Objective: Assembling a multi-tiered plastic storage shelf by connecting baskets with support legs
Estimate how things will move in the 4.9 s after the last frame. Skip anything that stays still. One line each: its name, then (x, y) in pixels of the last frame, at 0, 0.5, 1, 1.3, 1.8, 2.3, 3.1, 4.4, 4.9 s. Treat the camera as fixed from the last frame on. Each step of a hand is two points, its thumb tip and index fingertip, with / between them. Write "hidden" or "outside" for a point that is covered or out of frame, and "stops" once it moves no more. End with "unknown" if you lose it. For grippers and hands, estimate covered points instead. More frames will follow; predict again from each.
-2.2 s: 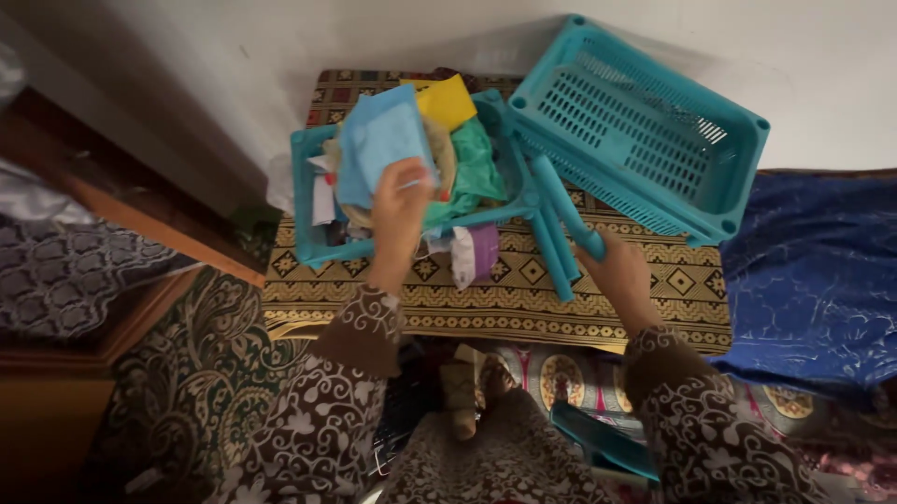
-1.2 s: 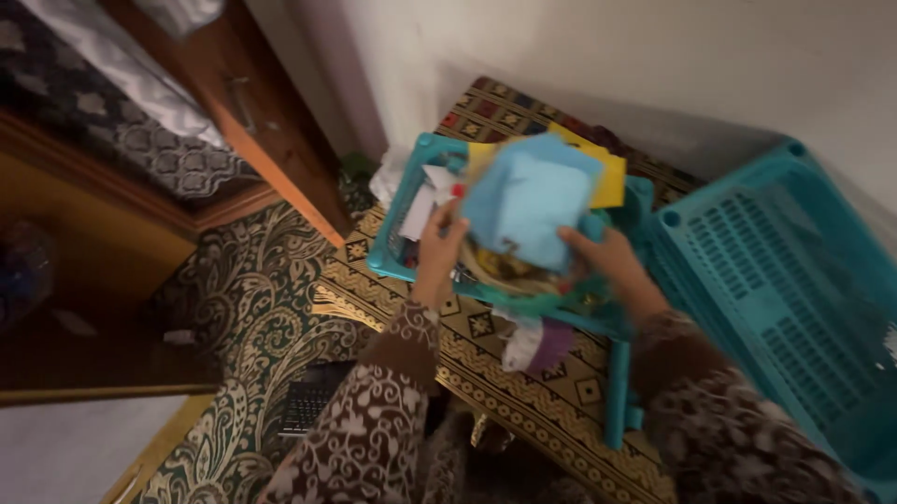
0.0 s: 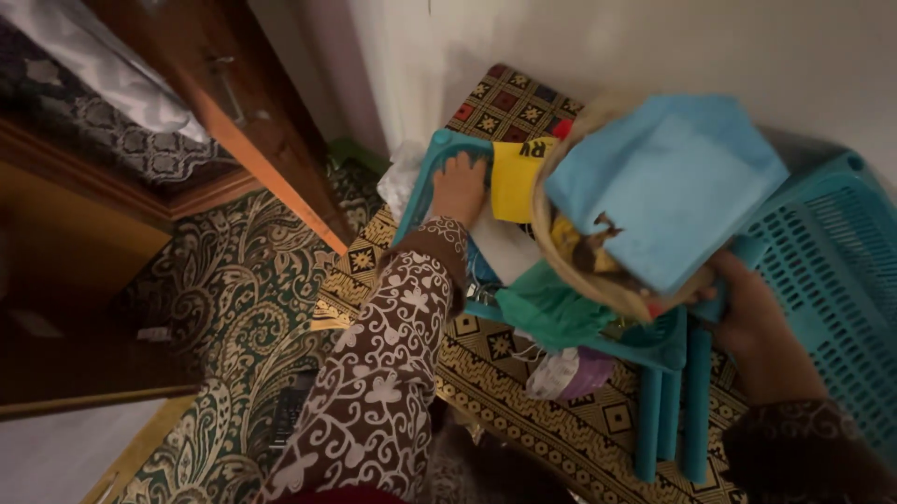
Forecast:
stacked empty teal baskets: (830, 287) (830, 287) (830, 287) (830, 287) (830, 287) (830, 287) (795, 316) outside (814, 200)
round tan basket with blue bags: (648, 203) (651, 217) (605, 267) (562, 279) outside stops
short teal tube: (729, 277) (726, 283) (682, 289) (638, 284) (714, 409) outside outside outside outside
long teal tube: hidden (469, 160) (424, 162) (473, 214) outside outside outside hidden hidden
white face mask: (502, 245) (481, 236) (457, 237) (457, 237) (457, 237) (457, 237) (457, 237) hidden hidden
left hand: (478, 183)/(480, 163) (458, 182)/(454, 163) (383, 201)/(376, 206) (416, 247)/(437, 249) (616, 357)/(624, 383) (750, 467)/(750, 418) outside outside outside
right hand: (707, 248)/(704, 260) (704, 256)/(698, 268) (649, 275)/(650, 287) (602, 277)/(604, 286) (726, 376)/(707, 342) outside outside outside outside

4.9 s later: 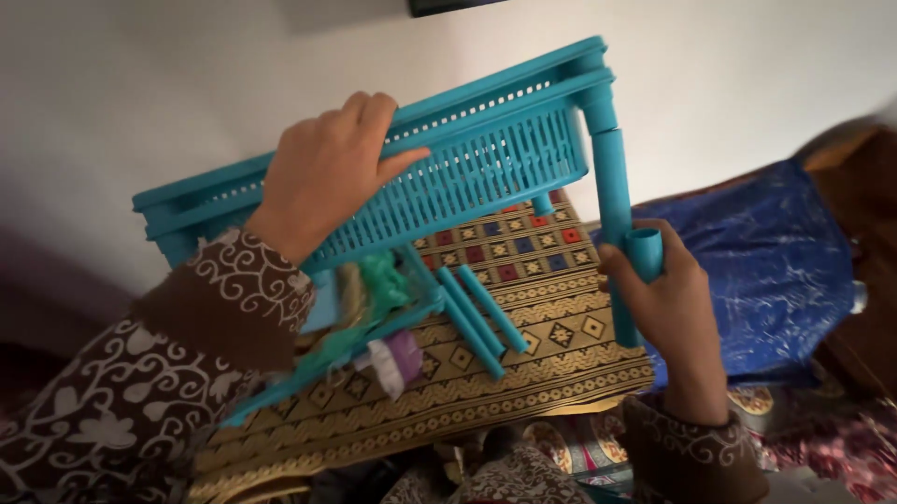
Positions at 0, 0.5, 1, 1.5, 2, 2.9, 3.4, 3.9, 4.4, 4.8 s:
stacked empty teal baskets: (399, 168) (343, 196) (335, 194) (340, 211) (344, 212) (341, 214) (339, 220) (324, 228) (302, 230) (320, 217)
short teal tube: (643, 259) (572, 268) (562, 282) (545, 290) (539, 305) (519, 303) (510, 263) (513, 290) (516, 312) (515, 310)
long teal tube: (617, 235) (460, 336) (442, 352) (517, 285) (517, 299) (507, 306) stops
left hand: (424, 158)/(378, 123) (336, 200)/(292, 163) (315, 206)/(266, 171) (327, 217)/(291, 181) (337, 210)/(303, 180) (345, 205)/(307, 173) (348, 206)/(308, 180) (322, 216)/(294, 182) (304, 218)/(279, 183) (327, 207)/(297, 173)
right hand: (605, 244)/(622, 233) (538, 270)/(542, 263) (526, 276)/(534, 249) (536, 301)/(548, 288) (537, 318)/(549, 297) (511, 305)/(523, 288) (505, 264)/(508, 253) (483, 254)/(474, 260) (518, 253)/(526, 260) (527, 326)/(533, 304)

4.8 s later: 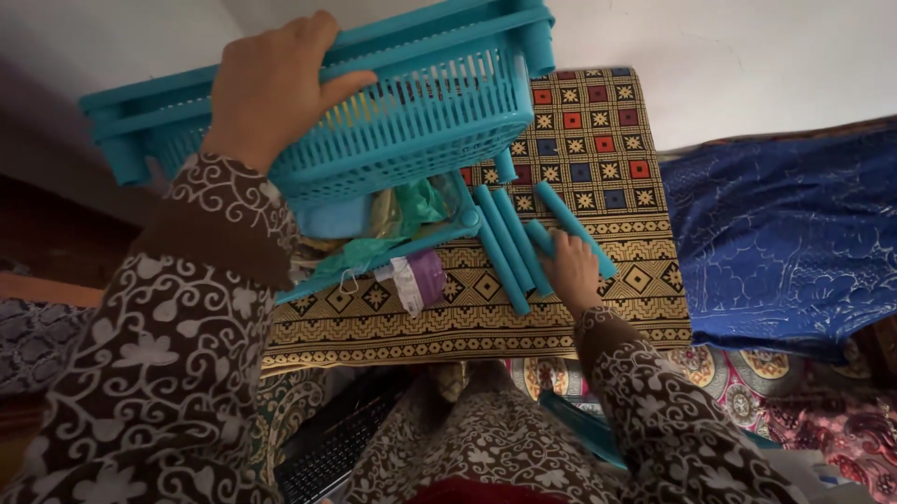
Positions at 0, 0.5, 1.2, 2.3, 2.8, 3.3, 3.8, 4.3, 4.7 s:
stacked empty teal baskets: (343, 105) (346, 117) (350, 119) (365, 109) (409, 76) (502, 83) (547, 88) (498, 129) (485, 140)
round tan basket with blue bags: (339, 220) (339, 220) (339, 220) (339, 220) (339, 220) (339, 220) (339, 220) (339, 220) (304, 215)
short teal tube: (541, 238) (553, 141) (554, 121) (561, 117) (570, 102) (599, 74) (542, 11) outside outside
long teal tube: (575, 230) (575, 230) hidden (561, 231) (588, 204) (618, 102) (663, 87) (494, 97) (476, 103)
left hand: (356, 86)/(322, 35) (383, 95)/(340, 53) (383, 109)/(345, 64) (187, 122)/(153, 78) (286, 63)/(258, 29) (406, 122)/(367, 107) (599, 168)/(522, 106) (560, 212)/(503, 164) (270, 221)/(224, 225)
right hand: (550, 256)/(561, 234) (545, 156)/(570, 116) (575, 130)/(561, 134) (574, 264)/(588, 242) (570, 233)/(578, 241) (614, 141)/(588, 129) (673, 100)/(626, 91) (539, 143)/(554, 116) (517, 154)/(537, 117)

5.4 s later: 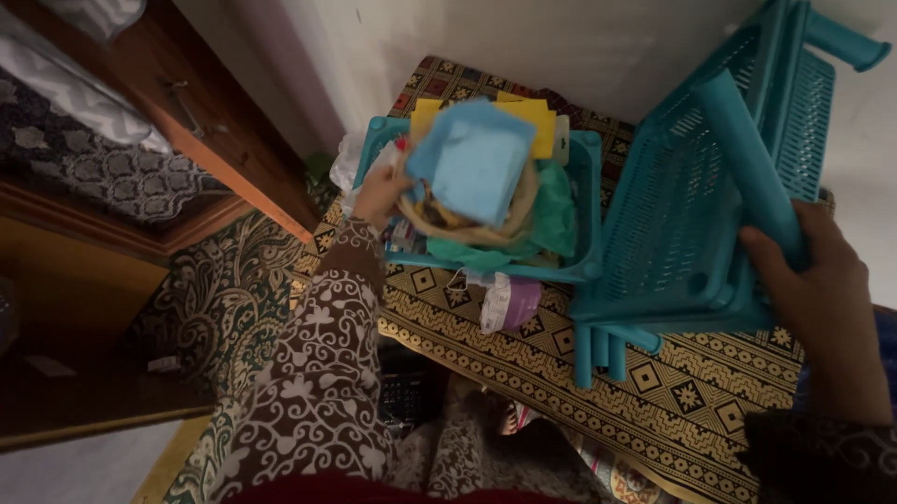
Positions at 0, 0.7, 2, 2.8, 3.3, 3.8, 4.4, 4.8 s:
round tan basket with blue bags: (471, 174) (405, 83) (316, 174) (310, 173) (279, 162) (257, 156) (286, 156) (406, 153)
short teal tube: (848, 42) (839, 26) (849, 36) stops
long teal tube: (753, 171) (788, 155) hidden hidden hidden hidden hidden hidden
yellow bag: (498, 120) (498, 120) (498, 120) (550, 67) (506, 117) (548, 126) stops
green plastic bag: (549, 213) (549, 213) (549, 213) (665, 99) (516, 229) (567, 220) stops
white face mask: (385, 191) (385, 191) (385, 191) (385, 191) (385, 191) (424, 142) (444, 159) hidden
blue face mask: hidden (431, 208) (431, 208) (431, 208) (431, 208) (471, 160) (482, 195) hidden
left hand: (412, 180)/(411, 175) (350, 122)/(351, 116) (274, 227)/(275, 218) (271, 235)/(266, 217) (255, 234)/(253, 219) (237, 234)/(236, 226) (262, 223)/(264, 219) (357, 196)/(357, 194)
right hand: (743, 236)/(783, 207) (766, 232)/(798, 214) (494, 183)/(548, 124) (607, 101)/(603, 98) (474, 176)/(470, 124) (450, 176)/(456, 146) (480, 178)/(485, 158) (666, 238)/(717, 211)

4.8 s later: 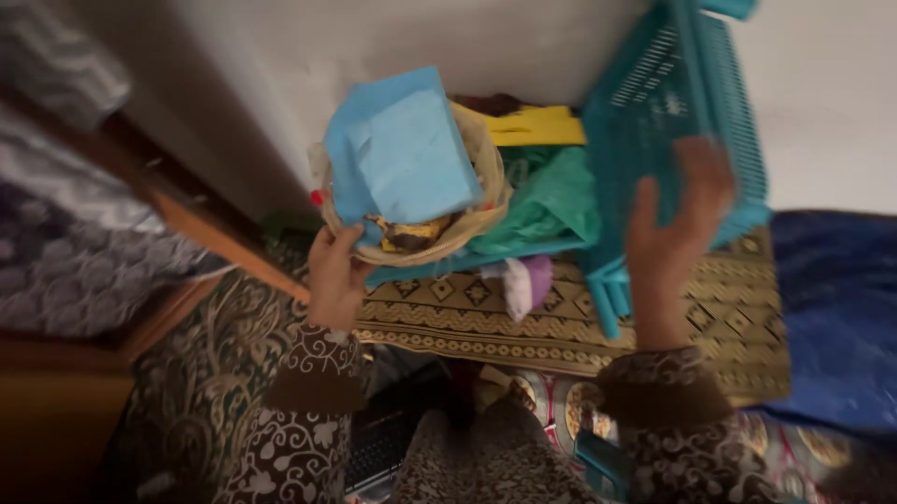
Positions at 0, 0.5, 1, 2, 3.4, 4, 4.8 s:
stacked empty teal baskets: (670, 140) (679, 146) (744, 156) (687, 172) (777, 137) (763, 140) (771, 137)
round tan basket with blue bags: (411, 165) (474, 181) (441, 192) (644, 139) stops
long teal tube: (665, 291) (665, 291) (665, 291) (665, 291) (739, 269) (815, 258) (833, 253)
left hand: (357, 225)/(355, 224) (403, 219)/(398, 217) (369, 226)/(367, 234) (524, 217)/(490, 176) (769, 147)/(770, 106) (762, 139)/(738, 98) (776, 133)/(739, 97)
right hand: (642, 182)/(675, 148) (727, 190)/(780, 171) (889, 271)/outside (799, 240)/(774, 245) (709, 285)/(706, 287) (799, 278)/(797, 281) (815, 272)/(804, 279)

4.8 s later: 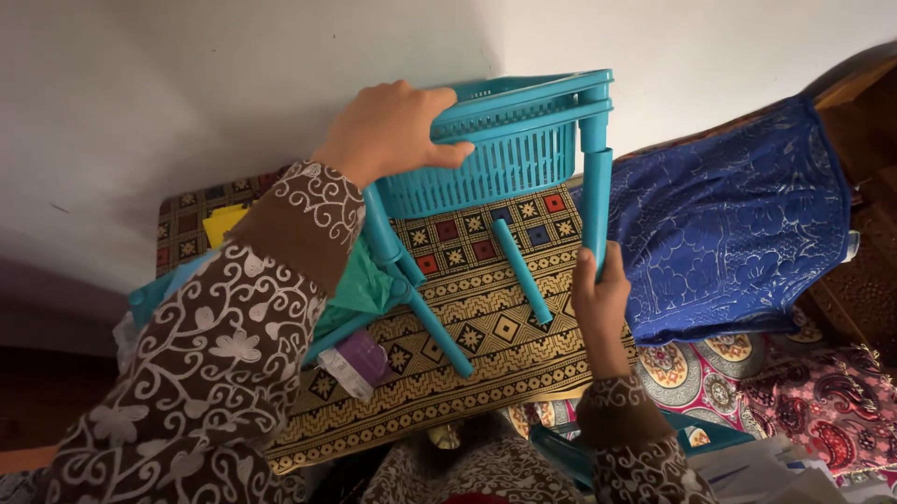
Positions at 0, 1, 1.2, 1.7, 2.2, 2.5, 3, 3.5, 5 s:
stacked empty teal baskets: (488, 144) (479, 151) (473, 152) (472, 172) (465, 191) (463, 191) (464, 191) (469, 191) (438, 225)
long teal tube: (596, 224) (583, 242) (575, 237) (639, 289) (719, 146) (684, 149) (633, 157) (637, 140) (486, 300)
long teal tube: (523, 272) (523, 272) (523, 272) (523, 272) (523, 272) (523, 272) (523, 272) (544, 296) (653, 118)
left hand: (466, 152)/(423, 127) (454, 172)/(431, 126) (450, 178)/(411, 150) (461, 225)/(422, 201) (469, 287)/(439, 255) (470, 285)/(437, 254) (466, 286)/(434, 252) (461, 276)/(422, 240) (359, 307)/(351, 273)
right hand: (584, 250)/(584, 256) (582, 238)/(566, 250) (558, 239)/(554, 238) (651, 281)/(621, 281) (690, 165)/(670, 162) (638, 182)/(641, 169) (609, 193)/(618, 178) (533, 296)/(548, 282) (611, 131)/(653, 106)

